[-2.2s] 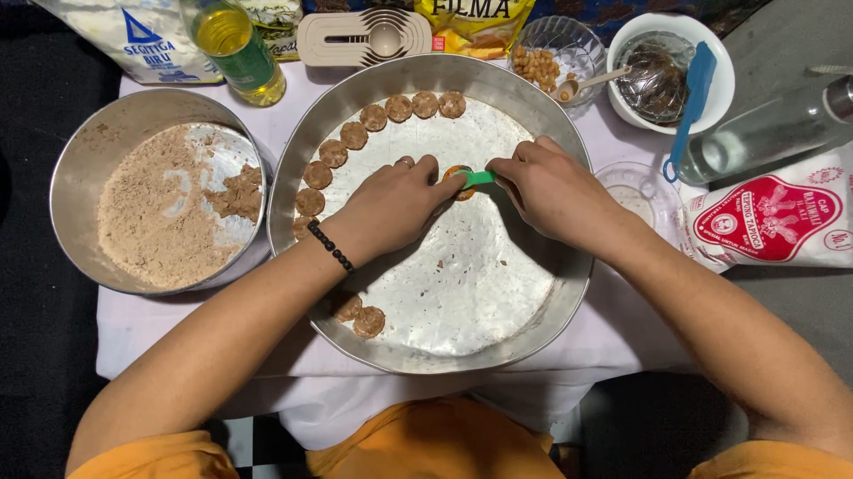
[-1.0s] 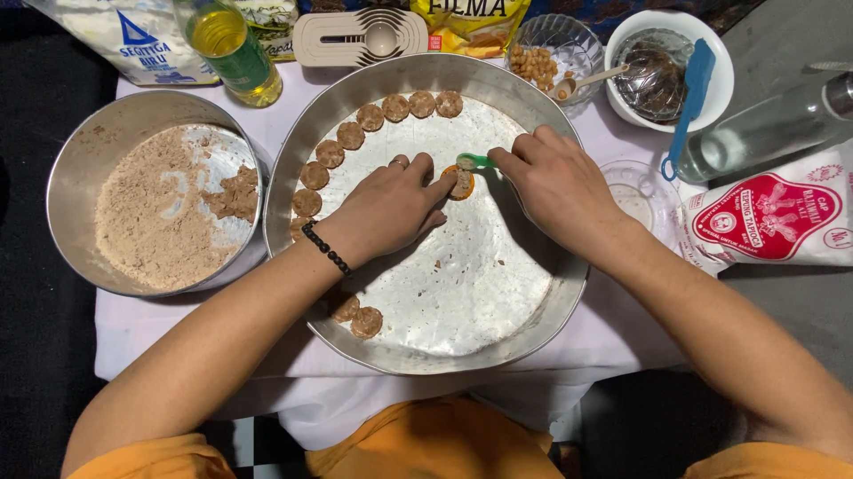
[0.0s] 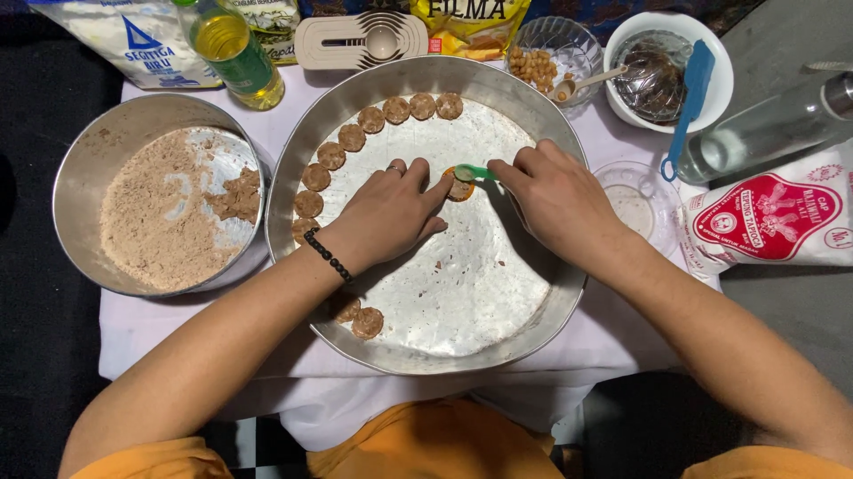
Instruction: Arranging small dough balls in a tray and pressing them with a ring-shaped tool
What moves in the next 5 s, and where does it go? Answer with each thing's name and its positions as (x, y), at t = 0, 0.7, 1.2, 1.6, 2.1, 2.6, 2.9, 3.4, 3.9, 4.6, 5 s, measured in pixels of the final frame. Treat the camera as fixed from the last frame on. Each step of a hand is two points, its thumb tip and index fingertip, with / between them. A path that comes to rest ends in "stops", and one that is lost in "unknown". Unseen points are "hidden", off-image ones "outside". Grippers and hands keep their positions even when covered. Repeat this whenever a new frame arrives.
green plastic measuring spoon: (481, 172) (487, 172) (491, 182) (491, 180) (490, 177) (499, 170) (499, 161) (501, 162) (502, 158) (377, 138) (161, 98)
left hand: (444, 222)/(446, 184) (450, 225)/(460, 184) (453, 225)/(467, 187) (454, 221)/(466, 189) (453, 215)/(467, 184) (451, 226)/(454, 186) (459, 228)/(460, 185) (465, 223)/(467, 181) (460, 211)/(457, 171) (360, 155)/(357, 140) (176, 126)/(175, 126)
right hand: (509, 182)/(499, 174) (514, 185)/(504, 173) (512, 186)/(502, 178) (508, 181)/(503, 175) (513, 183)/(510, 183) (523, 178)/(514, 170) (526, 168)/(518, 160) (525, 170)/(520, 160) (525, 166)/(519, 154) (412, 152)/(395, 106) (485, 169)/(463, 132)

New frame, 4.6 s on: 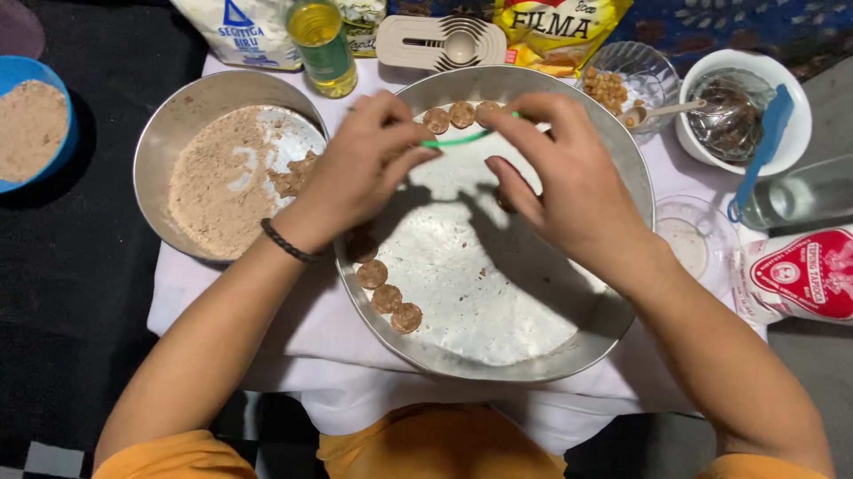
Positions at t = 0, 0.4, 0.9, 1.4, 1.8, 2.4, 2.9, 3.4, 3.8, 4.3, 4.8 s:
green plastic measuring spoon: (460, 140) (245, 74) (245, 105) (254, 109) stops
left hand: (436, 154)/(434, 139) (253, 102)/(251, 102) (238, 121)/(235, 112) (492, 232)/(508, 197) (510, 254)/(504, 192) (507, 240)/(508, 182) (508, 256)/(510, 200) (506, 247)/(510, 203) (495, 232)/(512, 190) (506, 234)/(510, 184) (507, 256)/(515, 199)
right hand: (493, 159)/(487, 112) (554, 184)/(538, 145) (580, 212)/(566, 183) (546, 220)/(528, 189) (545, 219)/(522, 191) (551, 221)/(524, 177) (552, 223)/(520, 192) (554, 226)/(522, 192) (551, 234)/(517, 205) (553, 231)/(522, 187) (550, 223)/(519, 192)

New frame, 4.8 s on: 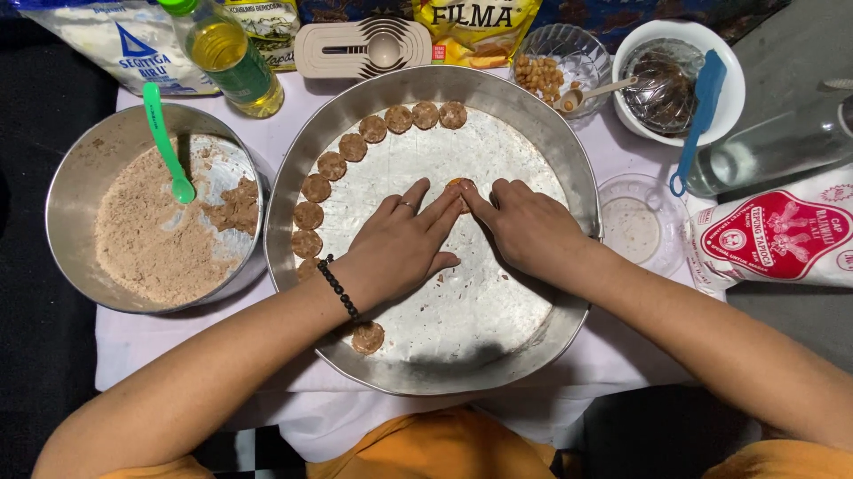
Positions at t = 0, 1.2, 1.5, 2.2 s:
left hand: (460, 260)/(461, 200) (456, 269)/(461, 211) (466, 272)/(463, 210) (459, 242)/(453, 188)
right hand: (499, 219)/(466, 191) (483, 209)/(453, 190) (489, 213)/(459, 192) (500, 232)/(472, 197)

